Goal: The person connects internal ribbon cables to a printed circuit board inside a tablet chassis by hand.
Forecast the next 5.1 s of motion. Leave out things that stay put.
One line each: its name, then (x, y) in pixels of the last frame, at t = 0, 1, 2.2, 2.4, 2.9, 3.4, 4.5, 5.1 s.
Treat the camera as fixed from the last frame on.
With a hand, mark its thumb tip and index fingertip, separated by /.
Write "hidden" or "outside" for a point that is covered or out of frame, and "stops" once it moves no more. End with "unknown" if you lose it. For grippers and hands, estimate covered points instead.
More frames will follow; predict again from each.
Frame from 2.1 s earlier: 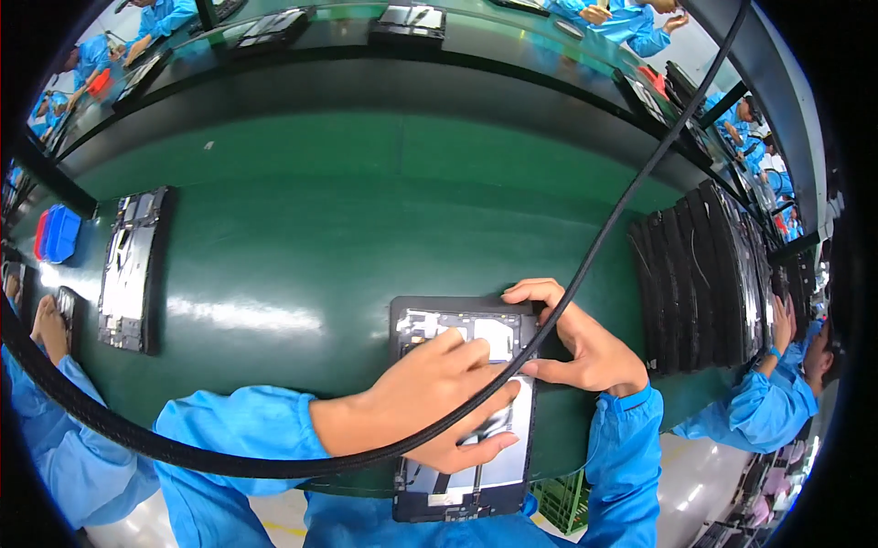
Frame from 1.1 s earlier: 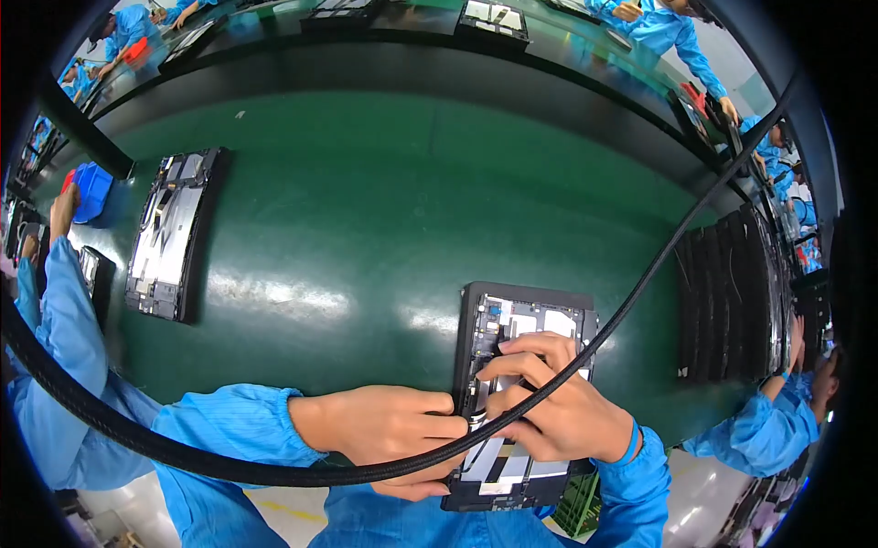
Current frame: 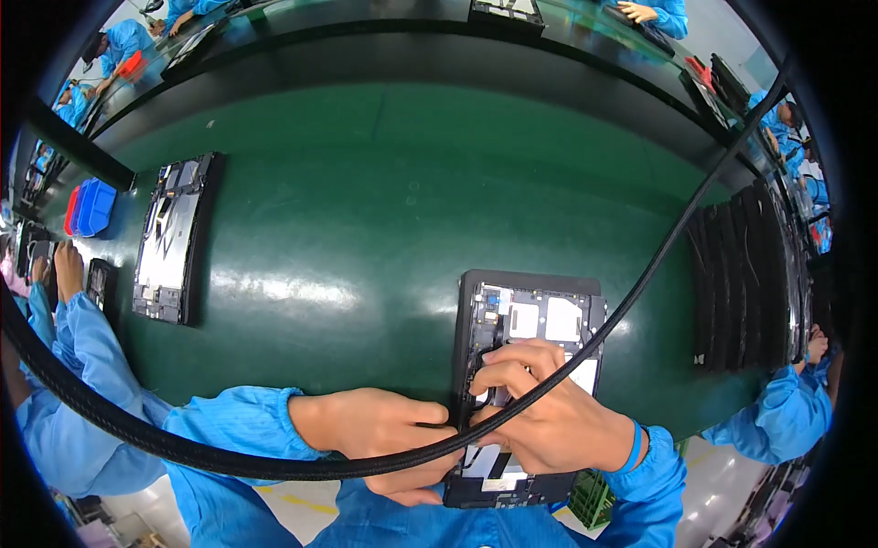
open tablet chassis with ribbon cables: (525, 390) (547, 391) (550, 398) (552, 390) (570, 381) (556, 385) (563, 419) (547, 395)
left hand: (439, 497)/(435, 455) (439, 478)/(436, 444) (446, 441)/(448, 408) (453, 433)/(451, 401) (453, 417)/(458, 372) (447, 388)/(465, 353) (458, 367)/(470, 348) (463, 484)/(514, 477)
right hand: (485, 444)/(487, 423) (489, 408)/(474, 395) (506, 356)/(477, 352) (503, 355)/(480, 351) (483, 351)/(475, 327) (490, 347)/(478, 313) (532, 309)/(529, 278) (745, 374)/(769, 359)

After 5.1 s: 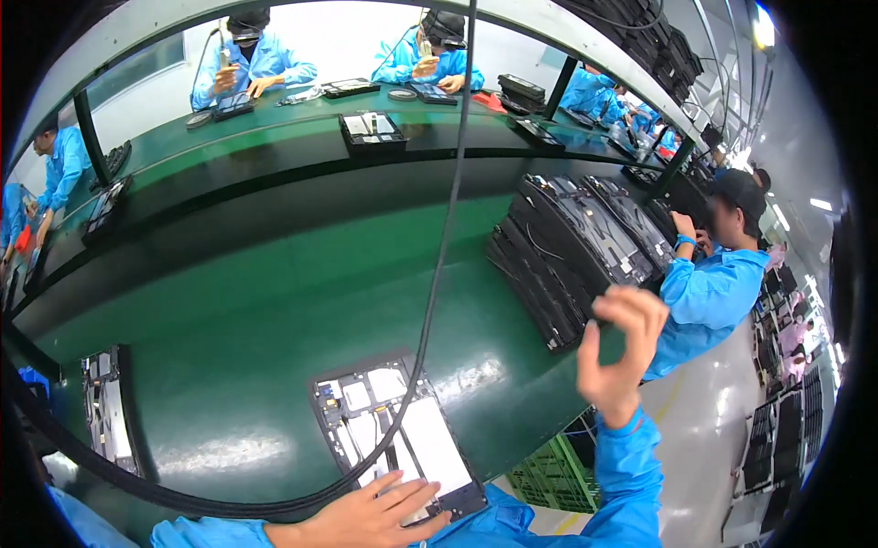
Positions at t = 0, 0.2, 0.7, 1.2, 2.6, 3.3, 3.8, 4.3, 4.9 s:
open tablet chassis with ribbon cables: (394, 441) (367, 389) (238, 267) (221, 275) stops
open tablet chassis with ribbon cables: (590, 227) (590, 227) (584, 211) (405, 366) (386, 458) (392, 456) (397, 453) (403, 452) (419, 436)
left hand: (414, 539)/(447, 514) (370, 482)/(403, 450) (260, 323)/(257, 283) (286, 386)/(280, 370) (334, 463)/(345, 388) (331, 458)/(353, 383) (336, 458)/(332, 392) (346, 474)/(358, 453) (363, 466)/(367, 445)
right hand: (590, 329)/(599, 305) (606, 297)/(618, 261) (627, 263)/(627, 227) (473, 415)/(455, 402) (366, 423)/(367, 414) (391, 443)/(389, 432) (391, 433)/(394, 424) (405, 439)/(402, 431) (415, 427)/(418, 422)

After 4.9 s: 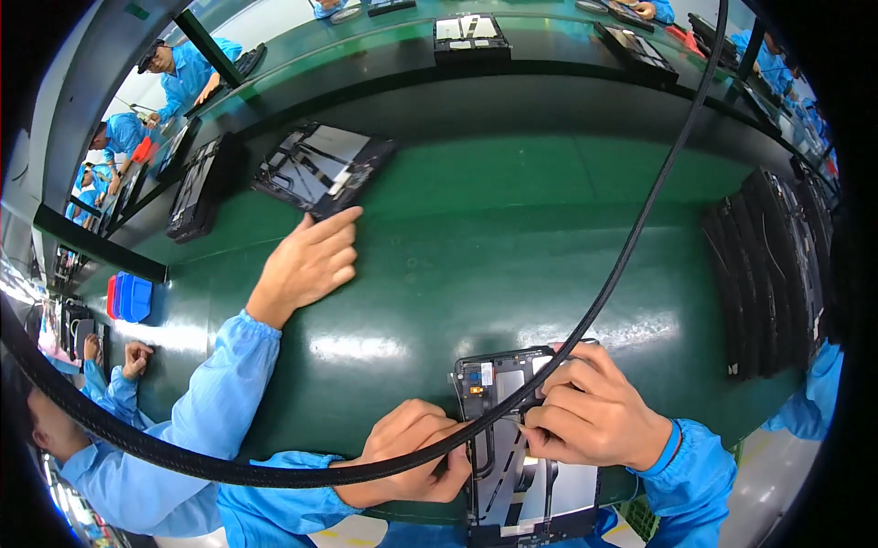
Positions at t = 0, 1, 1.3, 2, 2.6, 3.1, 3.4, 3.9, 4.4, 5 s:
left hand: (454, 444)/(469, 426) (507, 476)/(522, 433) (516, 486)/(560, 455) (508, 501)/(542, 470) (488, 479)/(510, 440) (549, 446)/(571, 405) (551, 452)/(568, 407) (541, 456)/(564, 411) (537, 454)/(570, 412) (554, 459)/(570, 415)
right hand: (534, 423)/(540, 421) (587, 397)/(595, 387) (587, 391)/(588, 381) (578, 422)/(585, 418) (592, 409)/(602, 404) (596, 412)/(605, 401) (596, 416)/(604, 405) (595, 416)/(600, 405) (593, 388)/(600, 382) (590, 388)/(582, 377)

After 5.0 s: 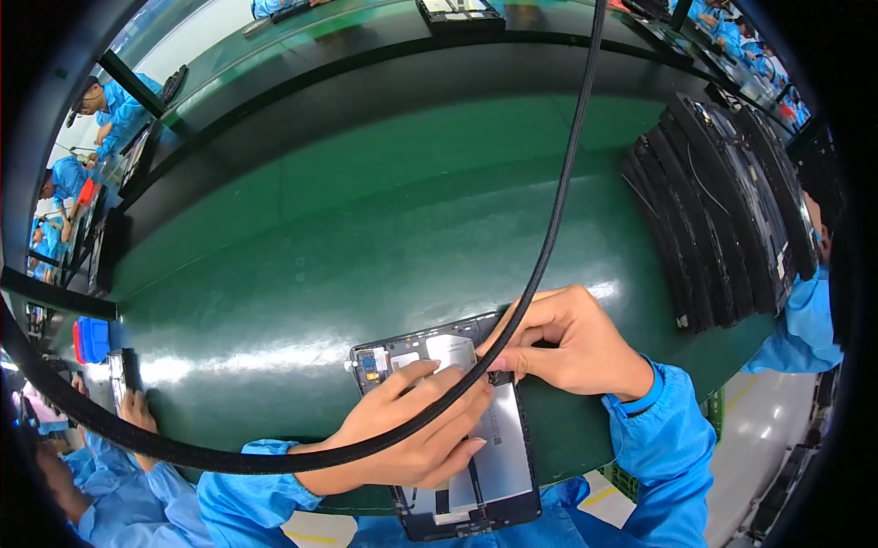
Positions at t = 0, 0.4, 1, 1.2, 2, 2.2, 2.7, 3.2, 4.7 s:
left hand: (472, 442)/(480, 394) (469, 440)/(479, 394) (469, 437)/(476, 393) (469, 439)/(476, 395) (475, 437)/(483, 393) (473, 432)/(487, 390) (422, 401)/(425, 383) (375, 355)/(370, 333) (377, 485)/(388, 475)
right hand: (491, 365)/(480, 353) (474, 353)/(466, 343) (466, 357)/(459, 345) (497, 364)/(442, 314) (513, 384)/(443, 330) (512, 379)/(450, 328) (502, 350)/(463, 297) (516, 289)/(499, 264) (412, 436)/(394, 429)

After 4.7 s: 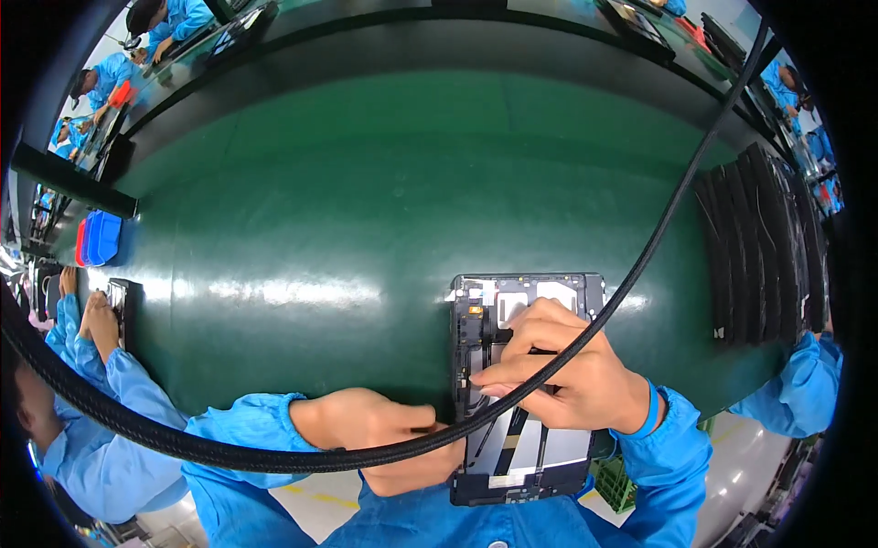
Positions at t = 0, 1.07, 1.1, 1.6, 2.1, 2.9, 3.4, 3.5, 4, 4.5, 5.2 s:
open tablet chassis with ribbon cables: (525, 388) (536, 395) (537, 394) (547, 390) (546, 388) (520, 404) (529, 405) (535, 409) (533, 384) (418, 100) (314, 70)
open tablet chassis with ribbon cables: (785, 236) (785, 236) (785, 236) (785, 236) (785, 236) (785, 236) (785, 236) (785, 236) (785, 236) (792, 237) (569, 318)
left hand: (423, 444)/(442, 434) (431, 410)/(445, 404) (432, 410)/(445, 403) (444, 393)/(448, 390) (427, 375)/(446, 357) (435, 368)/(461, 339) (429, 361)/(461, 338) (422, 354)/(458, 333) (467, 485)/(522, 478) (403, 197)/(440, 166) (419, 255)/(431, 204)
right hand: (491, 391)/(481, 379) (474, 372)/(464, 362) (474, 372)/(465, 361) (474, 359)/(465, 343) (469, 347)/(462, 331) (490, 337)/(468, 282) (483, 329)/(476, 225) (478, 327)/(483, 210) (764, 320)/(796, 288) (786, 320)/(821, 288) (566, 424)/(554, 390)

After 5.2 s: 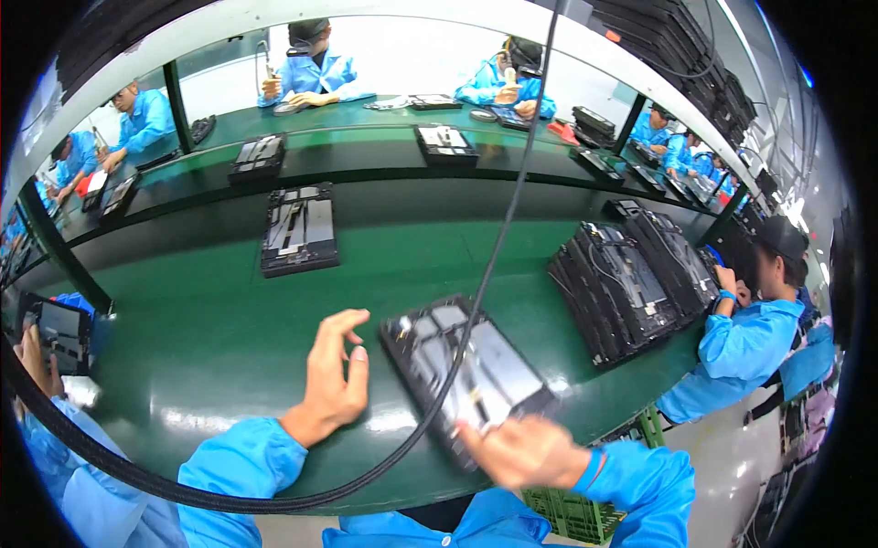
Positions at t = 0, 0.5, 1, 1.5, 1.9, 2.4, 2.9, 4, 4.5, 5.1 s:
open tablet chassis with ribbon cables: (466, 377) (427, 426) (433, 426) (438, 416) (442, 411) (454, 401) (473, 394) stops
left hand: (357, 353)/(362, 318) (368, 390)/(376, 333) (372, 410)/(397, 344) (391, 411)/(404, 340) (390, 410)/(410, 336) (398, 399)/(426, 331) (421, 389)/(439, 319) (439, 440)/(464, 423) (416, 414)/(430, 390) (419, 419)/(424, 387)
right hand: (492, 450)/(470, 423) (409, 373)/(392, 355) (415, 380)/(418, 369) (421, 379)/(425, 370) (421, 377)/(427, 366) (436, 381)/(448, 372) (458, 370)/(468, 361) (464, 379)/(470, 370) (468, 393)/(474, 381) (486, 384)/(488, 381)

